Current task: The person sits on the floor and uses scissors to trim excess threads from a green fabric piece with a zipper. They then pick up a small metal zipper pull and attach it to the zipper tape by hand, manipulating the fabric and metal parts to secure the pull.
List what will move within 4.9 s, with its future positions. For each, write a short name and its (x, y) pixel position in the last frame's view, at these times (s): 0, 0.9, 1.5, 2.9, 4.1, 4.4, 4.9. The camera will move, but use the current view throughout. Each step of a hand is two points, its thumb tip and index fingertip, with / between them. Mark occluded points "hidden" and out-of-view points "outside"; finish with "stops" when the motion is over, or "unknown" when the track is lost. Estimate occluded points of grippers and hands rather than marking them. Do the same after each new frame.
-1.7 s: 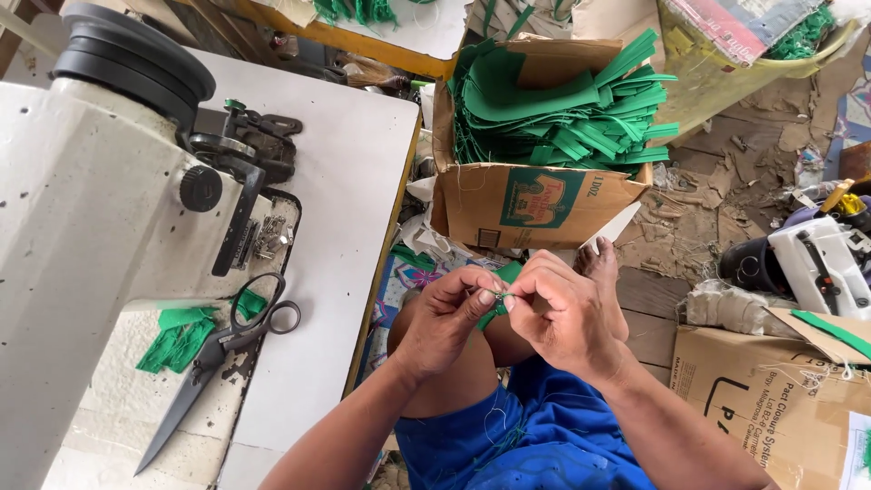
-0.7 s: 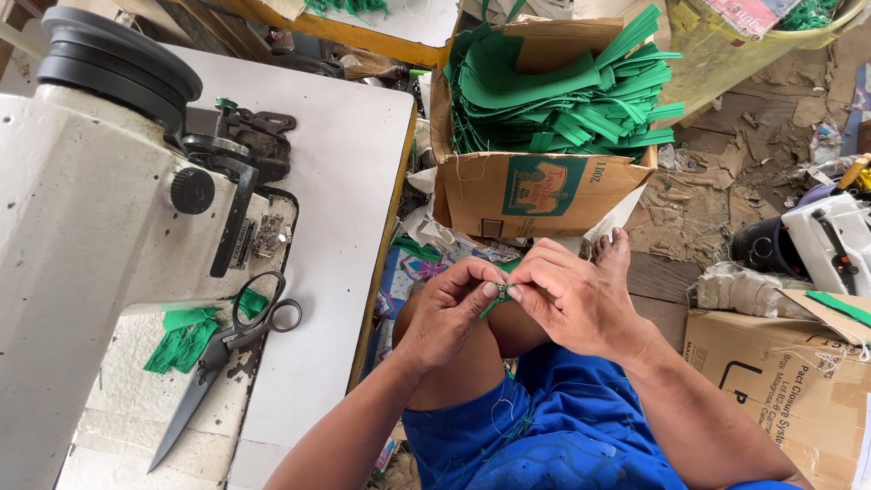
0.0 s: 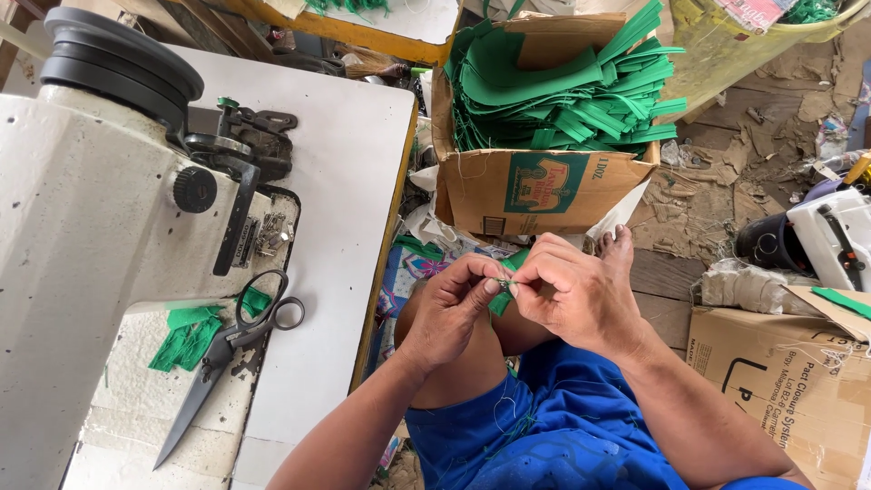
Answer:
green fabric piece with zipper: (505, 283) (504, 283) (507, 283) (499, 299) (493, 275) (492, 278) (482, 333)
small metal zipper pull: (505, 283) (505, 285) (506, 287) (511, 290) (498, 283) (495, 281) (500, 325)
left hand: (504, 283)/(505, 286) (502, 283)/(504, 286) (500, 285)/(504, 289) (497, 294)/(501, 285) (494, 275)/(493, 279) (485, 282)/(483, 287) (492, 304)/(493, 309)
right hand: (517, 272)/(527, 289) (514, 281)/(520, 281) (516, 285)/(521, 291) (518, 287)/(516, 283) (507, 269)/(509, 273) (509, 280)/(507, 275) (510, 301)/(509, 315)

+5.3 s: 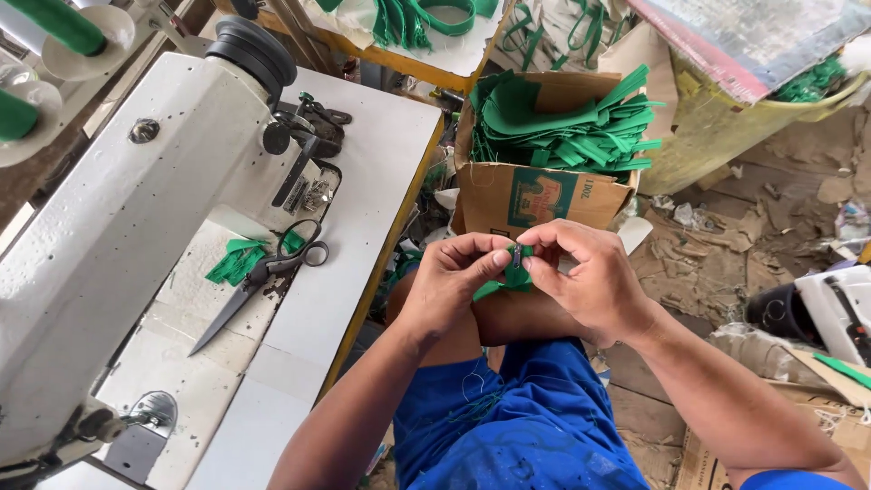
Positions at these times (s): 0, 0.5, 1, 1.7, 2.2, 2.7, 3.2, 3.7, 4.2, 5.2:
green fabric piece with zipper: (510, 276) (515, 282) (514, 286) (416, 330) (245, 426) (199, 392) (187, 411) (183, 418) (183, 411) (180, 410)
small metal zipper pull: (517, 253) (517, 260) (517, 260) (402, 272) (348, 307) (323, 322) (307, 355) (305, 363) hidden hidden
left hand: (512, 255)/(513, 251) (515, 260)/(515, 263) (513, 259)/(513, 259) (389, 293)/(390, 286) (290, 307)/(293, 296) (284, 352)/(292, 342) (259, 392)/(271, 377) (256, 395)/(268, 389) (301, 371)/(303, 380) (302, 380)/(287, 393)
right hand: (529, 257)/(524, 245) (530, 259)/(524, 266) (534, 261)/(527, 262) (426, 279)/(428, 278) (322, 319)/(320, 323) (357, 327)/(362, 330) (337, 380)/(318, 362) (331, 389)/(311, 371) (315, 392)/(305, 381) (304, 399)/(307, 388)

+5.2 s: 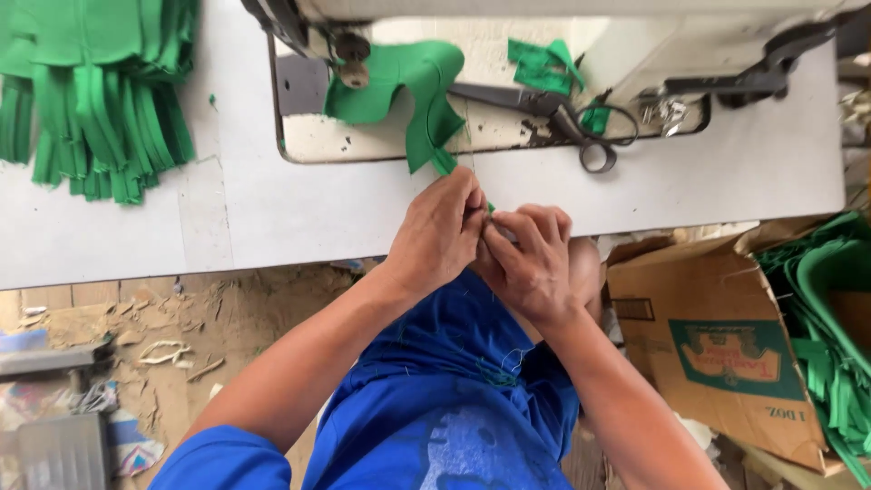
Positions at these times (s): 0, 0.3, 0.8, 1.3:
green fabric piece with zipper: (408, 90) (409, 77) (421, 81) (426, 86)
left hand: (481, 210)/(470, 205) (483, 205)/(474, 201) (496, 202)/(503, 205) (499, 216)/(499, 218)
right hand: (478, 231)/(485, 225) (514, 206)/(525, 218) (491, 238)/(494, 232) (491, 241)/(496, 225)

